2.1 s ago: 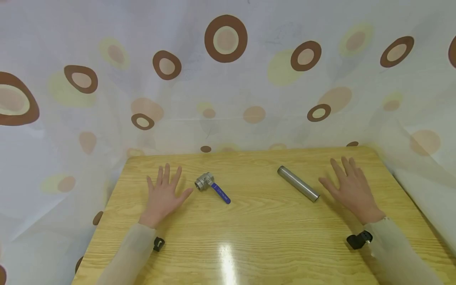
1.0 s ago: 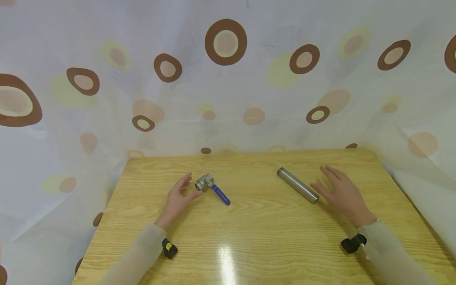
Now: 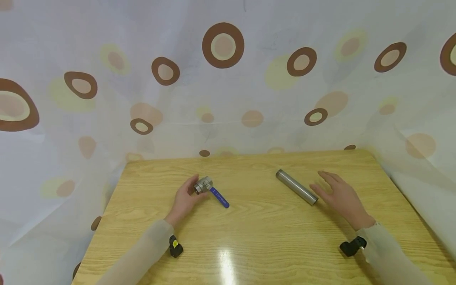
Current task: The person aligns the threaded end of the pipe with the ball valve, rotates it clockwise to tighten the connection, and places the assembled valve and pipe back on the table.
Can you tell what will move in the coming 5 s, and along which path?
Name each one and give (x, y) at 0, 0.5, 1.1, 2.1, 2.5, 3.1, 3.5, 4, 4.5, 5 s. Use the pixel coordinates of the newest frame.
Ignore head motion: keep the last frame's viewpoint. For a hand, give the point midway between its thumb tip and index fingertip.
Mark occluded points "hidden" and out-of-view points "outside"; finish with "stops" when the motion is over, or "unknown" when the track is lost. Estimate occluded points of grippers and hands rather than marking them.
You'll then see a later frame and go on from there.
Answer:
steel ball valve with blue handle: (208, 187) (208, 187) (207, 187) (206, 183) (209, 188) (214, 194) (217, 197) (219, 199) stops
left hand: (209, 182) (211, 182) (210, 183) (209, 178) (212, 183) (217, 187) (221, 190) (224, 192) stops

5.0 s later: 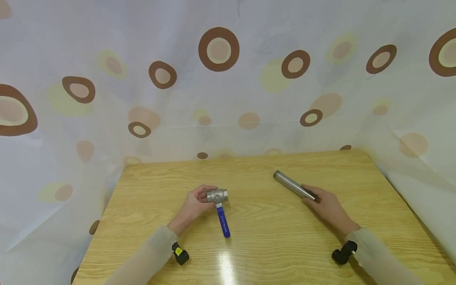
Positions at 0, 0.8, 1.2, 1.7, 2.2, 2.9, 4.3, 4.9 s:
steel ball valve with blue handle: (218, 202) (219, 202) (218, 202) (218, 201) (218, 200) (219, 199) (228, 196) (232, 196)
threaded steel pipe: (294, 186) (296, 184) (299, 182) (302, 181) (298, 179) (290, 184) (278, 188) (272, 189)
left hand: (223, 194) (223, 194) (222, 194) (223, 194) (223, 192) (224, 191) (232, 188) (236, 188)
right hand: (304, 190) (306, 187) (307, 184) (311, 181) (309, 181) (303, 184) (294, 185) (288, 186)

